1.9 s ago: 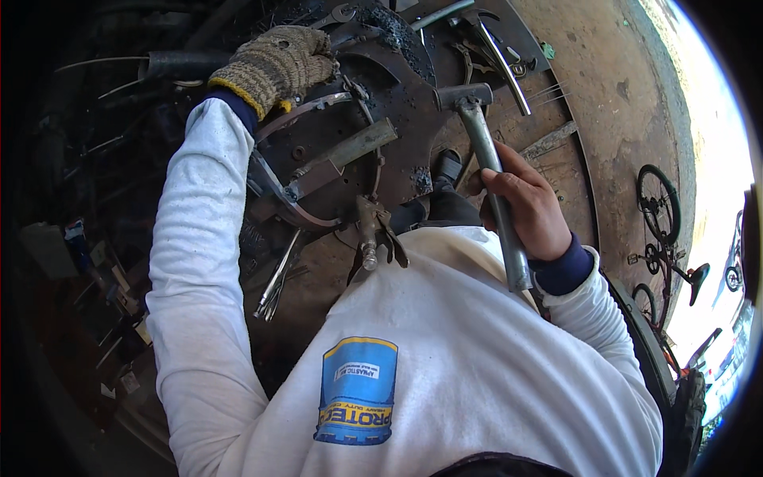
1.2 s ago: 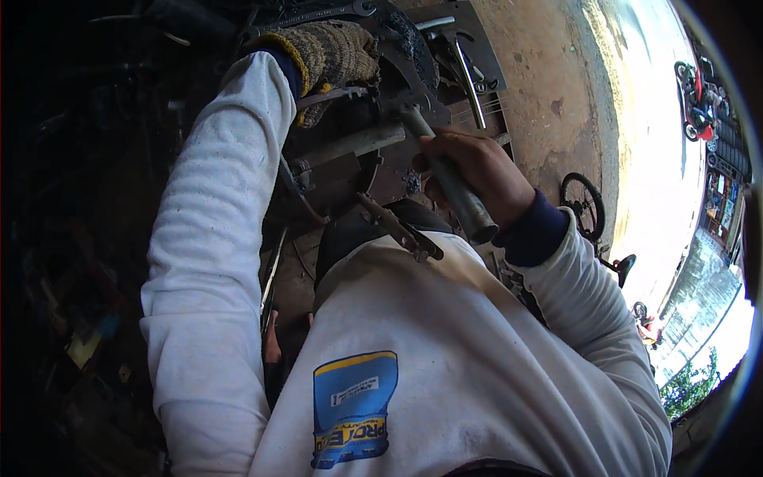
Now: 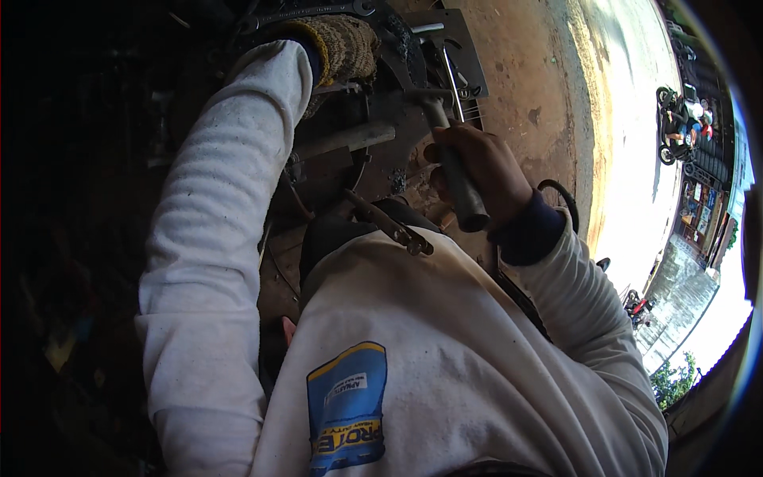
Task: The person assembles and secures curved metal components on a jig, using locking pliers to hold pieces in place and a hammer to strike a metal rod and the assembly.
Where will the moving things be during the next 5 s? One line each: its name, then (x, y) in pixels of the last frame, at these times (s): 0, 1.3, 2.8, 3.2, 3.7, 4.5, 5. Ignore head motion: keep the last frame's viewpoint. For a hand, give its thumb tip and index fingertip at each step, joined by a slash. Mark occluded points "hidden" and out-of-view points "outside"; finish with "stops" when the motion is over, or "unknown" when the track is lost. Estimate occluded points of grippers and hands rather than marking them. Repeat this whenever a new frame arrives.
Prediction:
steel hammer with pipe handle: (447, 145) (403, 173) (423, 158) (437, 149) (420, 167) (443, 152) (476, 159)
right hand: (438, 132)/(428, 145) (416, 151)/(407, 163) (432, 143)/(415, 150) (440, 172)/(433, 149) (434, 163)/(415, 151) (444, 145)/(434, 154) (487, 153)/(466, 145)

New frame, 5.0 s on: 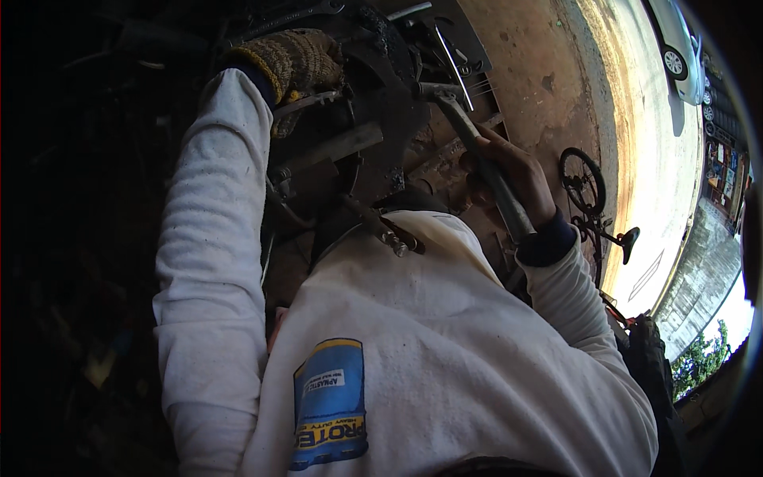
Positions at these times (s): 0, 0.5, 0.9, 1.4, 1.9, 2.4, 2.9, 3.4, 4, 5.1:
steel hammer with pipe handle: (473, 145) (458, 156) (453, 157) (434, 179) (398, 204) (372, 200) (354, 204) (400, 190) (397, 103) hidden
left hand: (343, 76)/(336, 62) (306, 43)/(308, 38) (150, 53)/(151, 41) (194, 171)/(193, 151) (189, 154)/(190, 144) (181, 152)/(176, 138) (179, 152)/(172, 141) (195, 150)/(188, 138) (214, 144)/(189, 124) (393, 309)/(423, 261)
right hand: (483, 138)/(462, 131) (467, 167)/(455, 135) (458, 171)/(449, 131) (437, 196)/(434, 155) (398, 236)/(400, 192) (372, 231)/(371, 216) (356, 237)/(361, 215) (393, 224)/(393, 204) (398, 137)/(399, 112) (413, 212)/(414, 200)

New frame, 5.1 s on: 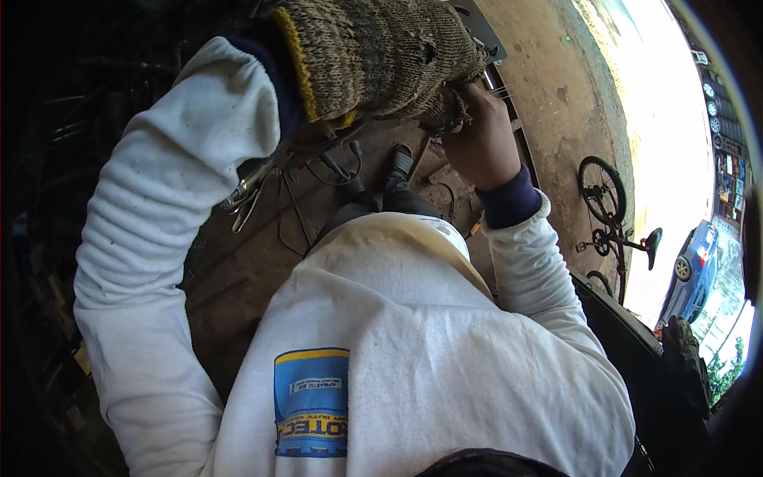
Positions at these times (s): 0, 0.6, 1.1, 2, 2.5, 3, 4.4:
shiny silver locking pliers: (247, 194) (247, 194) (247, 194) (258, 185) (259, 185) (168, 153) outside
left hand: (423, 114)/(455, 97) (428, 82)/(450, 67) unknown
right hand: (439, 108)/(440, 94) (474, 107)/(460, 86) (502, 97)/(471, 90) (245, 202)/(255, 240) (251, 245)/(239, 232) (307, 216)/(293, 186) (427, 64)/(414, 72)

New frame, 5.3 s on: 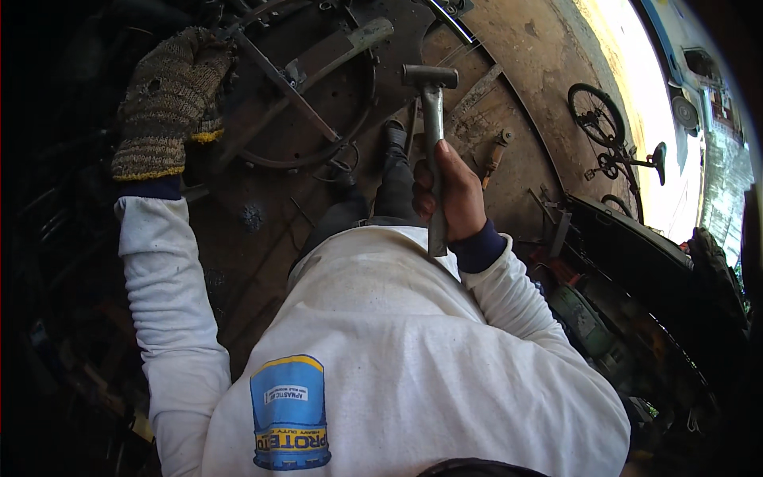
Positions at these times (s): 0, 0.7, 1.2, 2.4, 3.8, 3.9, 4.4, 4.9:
steel hammer with pipe handle: (434, 141) (420, 142) (418, 146) (431, 36) (442, 12) (449, 9) (427, 35) (443, 14)
left hand: (222, 48)/(212, 43) (222, 46)/(211, 46) (218, 53)/(210, 51) (222, 62)/(209, 60) (226, 63)/(213, 61) (234, 60)/(212, 58) (234, 58)/(213, 54) (230, 65)/(213, 57)
right hand: (443, 142)/(421, 152) (424, 144)/(407, 160) (423, 145)/(407, 159) (437, 17)/(422, 43) (446, 10)/(439, 28) (451, 5)/(439, 26) (452, 11)/(438, 28) (443, 15)/(442, 29)

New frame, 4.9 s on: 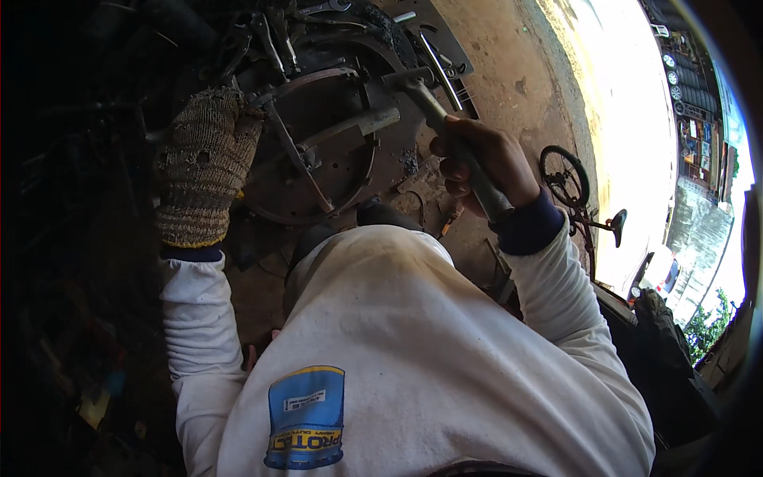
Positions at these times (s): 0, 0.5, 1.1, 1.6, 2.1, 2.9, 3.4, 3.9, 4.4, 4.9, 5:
steel hammer with pipe handle: (451, 134) (478, 117) (448, 130) (475, 117) (466, 122) (485, 163) (460, 185) (434, 219) (432, 221) (429, 205) (432, 205)
left hand: (252, 116)/(236, 100) (242, 118)/(238, 102) (256, 119)/(232, 101) (255, 117)/(232, 100) (254, 118)/(234, 105) (226, 133)/(217, 117) (219, 136)/(219, 116) (232, 115)/(224, 99) (234, 111)/(227, 88) (221, 137)/(219, 109) (229, 122)/(228, 101)
right hand: (449, 123)/(444, 134) (474, 106)/(460, 116) (455, 119)/(442, 130) (471, 103)/(460, 112) (469, 107)/(458, 115) (492, 157)/(480, 162) (471, 183)/(458, 194) (442, 216)/(432, 228) (445, 223)/(425, 226) (441, 206)/(423, 218) (442, 200)/(419, 211)

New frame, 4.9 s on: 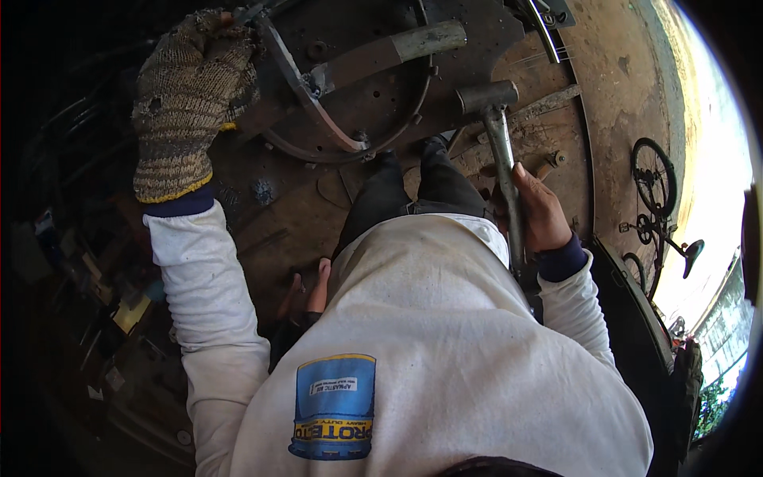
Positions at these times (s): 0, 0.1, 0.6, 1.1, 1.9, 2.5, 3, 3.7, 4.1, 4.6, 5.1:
steel hammer with pipe handle: (503, 161) (507, 162) (512, 163) (507, 196) (439, 203) (332, 197) (336, 184) (334, 209) (348, 196) (348, 201) (265, 153)
left hand: (237, 56)/(234, 27) (240, 39)/(239, 16) (149, 43)/(151, 26) (167, 110)/(168, 92) (237, 139)/(234, 126) (245, 149)/(243, 136) (254, 131)/(242, 109) (259, 122)/(251, 101) (254, 124)/(245, 103) (258, 129)/(246, 105) (286, 171)/(274, 148)
right hand: (518, 166)/(492, 175) (521, 159)/(489, 166) (523, 161)/(493, 161) (509, 212)/(494, 188) (436, 225)/(449, 194) (364, 225)/(343, 190) (367, 214)/(346, 179) (361, 222)/(363, 202) (362, 212)/(376, 196) (365, 219)/(381, 204) (303, 190)/(291, 149)

